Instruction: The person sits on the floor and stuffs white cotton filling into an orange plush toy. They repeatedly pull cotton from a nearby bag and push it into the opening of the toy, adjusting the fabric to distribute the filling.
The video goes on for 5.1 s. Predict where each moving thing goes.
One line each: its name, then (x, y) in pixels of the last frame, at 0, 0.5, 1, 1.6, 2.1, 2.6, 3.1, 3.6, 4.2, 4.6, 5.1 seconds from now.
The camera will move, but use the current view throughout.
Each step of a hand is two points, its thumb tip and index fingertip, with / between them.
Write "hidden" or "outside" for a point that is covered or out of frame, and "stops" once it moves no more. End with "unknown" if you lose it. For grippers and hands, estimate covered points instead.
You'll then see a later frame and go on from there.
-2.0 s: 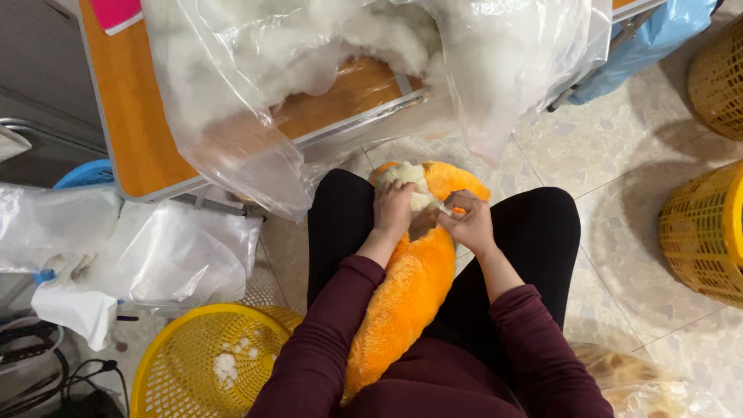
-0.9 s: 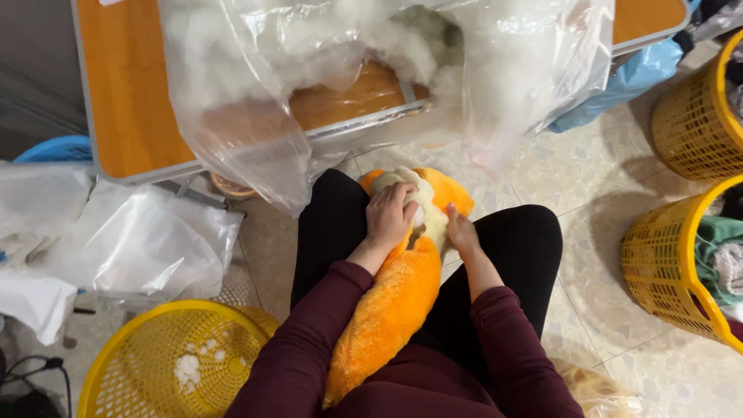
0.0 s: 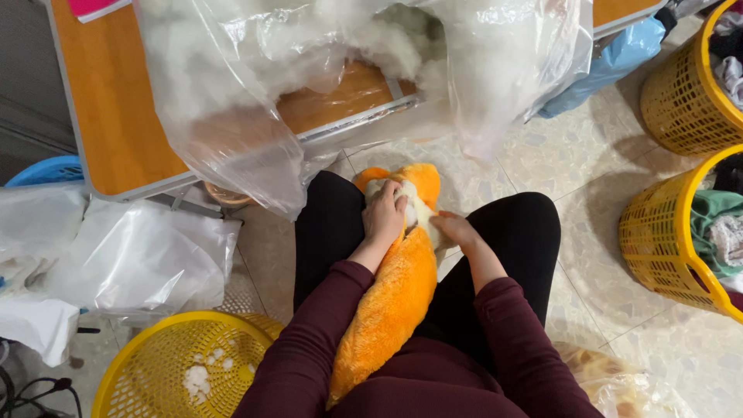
orange plush toy: (397, 273) (402, 269) (400, 257) (405, 238) (398, 243) (402, 242) (395, 247) (396, 250) (402, 255) (403, 267) (408, 265)
left hand: (404, 196)/(398, 187) (402, 194)/(398, 185) (373, 183)/(372, 177) (350, 181)/(344, 173) (362, 181)/(360, 177) (359, 182)/(359, 176) (360, 180)/(358, 174) (359, 182)/(357, 178) (373, 182)/(372, 176) (407, 192)/(413, 195) (407, 192)/(404, 190)
right hand: (431, 217)/(438, 213) (451, 202)/(448, 203) (448, 200)/(446, 193) (462, 173)/(459, 163) (471, 196)/(467, 192) (461, 193)/(466, 187) (424, 223)/(429, 204) (459, 212)/(454, 213) (445, 231)/(441, 214) (420, 223)/(423, 227) (426, 212)/(435, 212)

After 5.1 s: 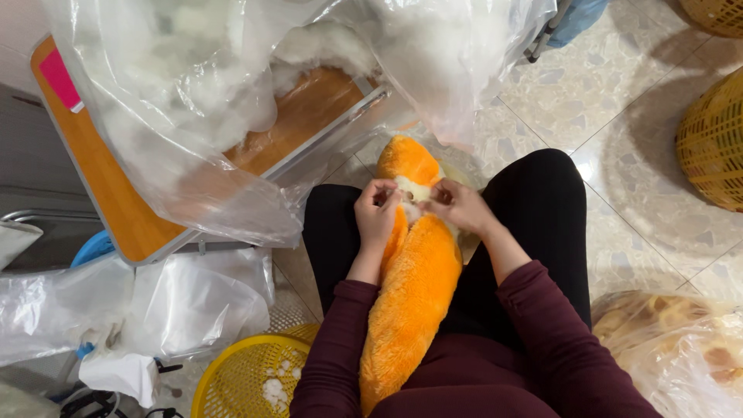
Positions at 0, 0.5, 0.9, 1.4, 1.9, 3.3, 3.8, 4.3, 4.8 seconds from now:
white cotton tuft: hidden hidden hidden hidden hidden (351, 56) (362, 107) (356, 151) (417, 205)
left hand: (400, 191)/(395, 189) (411, 222)/(402, 173) (398, 192)/(392, 188) (404, 198)/(395, 205) (399, 196)/(394, 196) (409, 108)/(392, 66) (383, 108)/(370, 112) (353, 166)/(345, 169) (414, 224)/(412, 226)
right hand: (425, 204)/(436, 200) (435, 186)/(441, 187) (437, 189)/(445, 190) (435, 199)/(442, 191) stops

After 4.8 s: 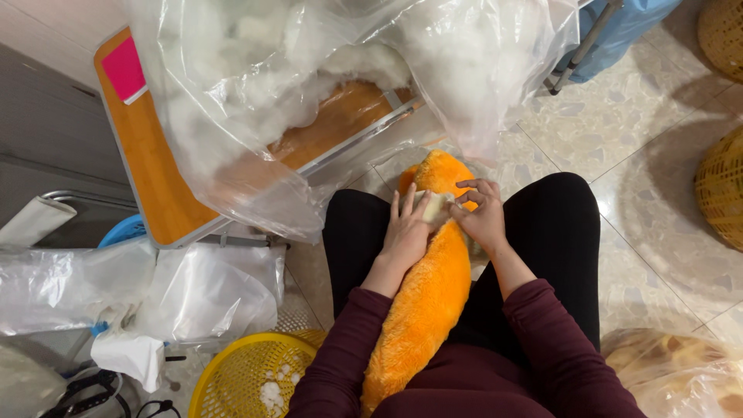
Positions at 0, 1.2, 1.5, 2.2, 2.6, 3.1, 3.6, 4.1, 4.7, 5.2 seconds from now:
orange plush toy: (430, 273) (432, 268) (430, 269) (431, 265) (432, 271) (434, 271) (442, 262) (443, 269) (416, 274) (446, 263)
white cotton tuft: hidden hidden hidden (397, 83) (421, 189) (440, 222) (447, 217) (450, 222) (439, 212) hidden
left hand: (431, 231)/(429, 233) (422, 208)/(414, 185) (425, 164)/(408, 143) (407, 117)/(406, 98) (424, 193)/(420, 186) (441, 233)/(443, 212) (446, 223)/(449, 203) (441, 222)/(446, 198) (432, 205)/(435, 189) (430, 222)/(429, 208)

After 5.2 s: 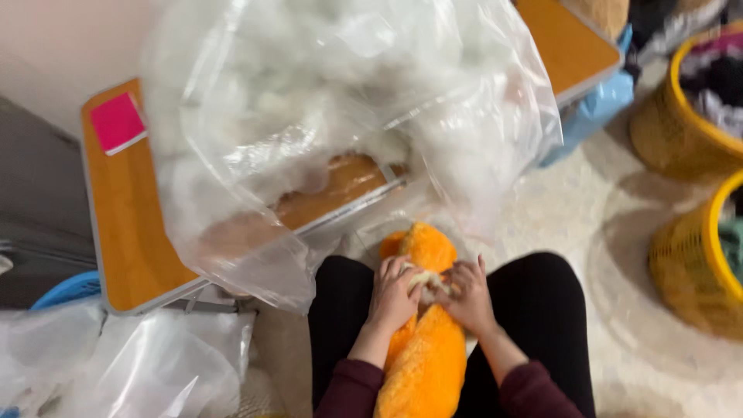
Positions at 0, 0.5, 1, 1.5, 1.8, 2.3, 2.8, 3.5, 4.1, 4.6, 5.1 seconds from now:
orange plush toy: (430, 331) (423, 334) (415, 351) (408, 340) (407, 334) (413, 336) (411, 334) (412, 333) (414, 349) (423, 340) (418, 343)
white cotton tuft: hidden hidden hidden hidden hidden (395, 178) (407, 153) (392, 203) (438, 292) hidden hidden
left hand: (420, 285)/(420, 272) (420, 286)/(423, 242) (408, 275)/(412, 245) (421, 206)/(415, 189) (418, 152)/(414, 129) (399, 203)/(395, 193) (411, 170)/(407, 148) (388, 235)/(387, 232) (427, 294)/(427, 281) (424, 276)/(422, 232) (420, 279)/(414, 241)

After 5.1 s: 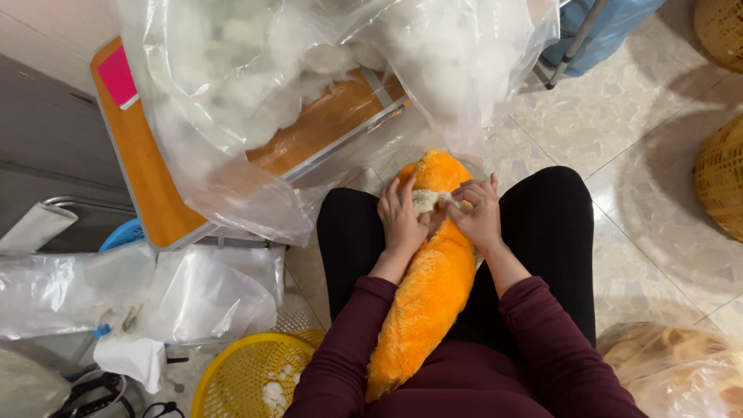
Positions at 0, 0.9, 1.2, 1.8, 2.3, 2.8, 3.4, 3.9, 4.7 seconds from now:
orange plush toy: (432, 273) (395, 278) (403, 293) (432, 282) (433, 282) (436, 285) (439, 286) (435, 284) (432, 287)
left hand: (426, 212)/(411, 176) (366, 384)/(426, 317) (450, 258)/(445, 198) (443, 216)/(434, 192) (434, 221)/(427, 200) (435, 220)/(433, 205) (426, 219)/(421, 204) (427, 218)/(420, 207) (432, 215)/(425, 215)
right hand: (447, 203)/(454, 202) (400, 260)/(408, 260) (429, 240)/(433, 231) (464, 217)/(467, 216) (460, 221)/(470, 222) (458, 228)/(468, 217) (459, 228)/(470, 224) (456, 233)/(467, 221) (452, 234)/(463, 224)

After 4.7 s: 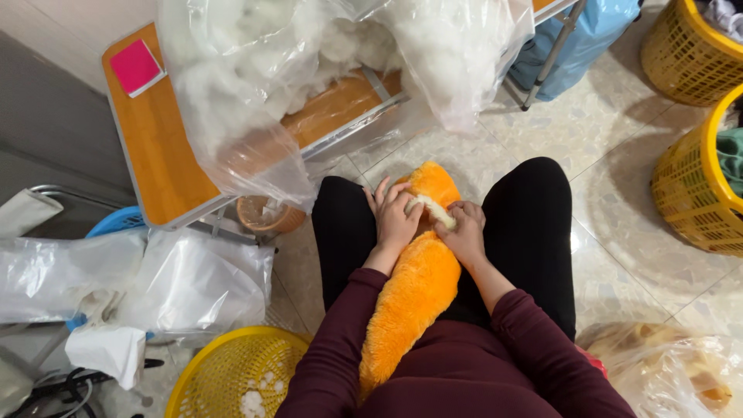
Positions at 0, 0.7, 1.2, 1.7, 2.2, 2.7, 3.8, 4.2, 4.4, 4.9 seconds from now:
orange plush toy: (418, 274) (418, 268) (421, 267) (429, 261) (428, 274) (401, 287) (415, 274) (418, 273) (420, 276) (424, 271)
left hand: (419, 204)/(413, 205) (424, 207)/(416, 206) (429, 211)/(421, 201) (446, 220)/(445, 195) (432, 284)/(410, 267) (407, 217)/(395, 201) (412, 206)/(407, 201) (429, 213)/(422, 209) (427, 209)/(420, 207) (431, 214)/(426, 209)
right hand: (437, 224)/(447, 215) (440, 219)/(449, 216) (443, 222)/(453, 221) (447, 222)/(459, 222) (457, 216)/(466, 216) (413, 249)/(426, 247) (438, 231)/(452, 228) (435, 229)/(446, 219) (440, 221)/(451, 206) (439, 128)/(445, 127)

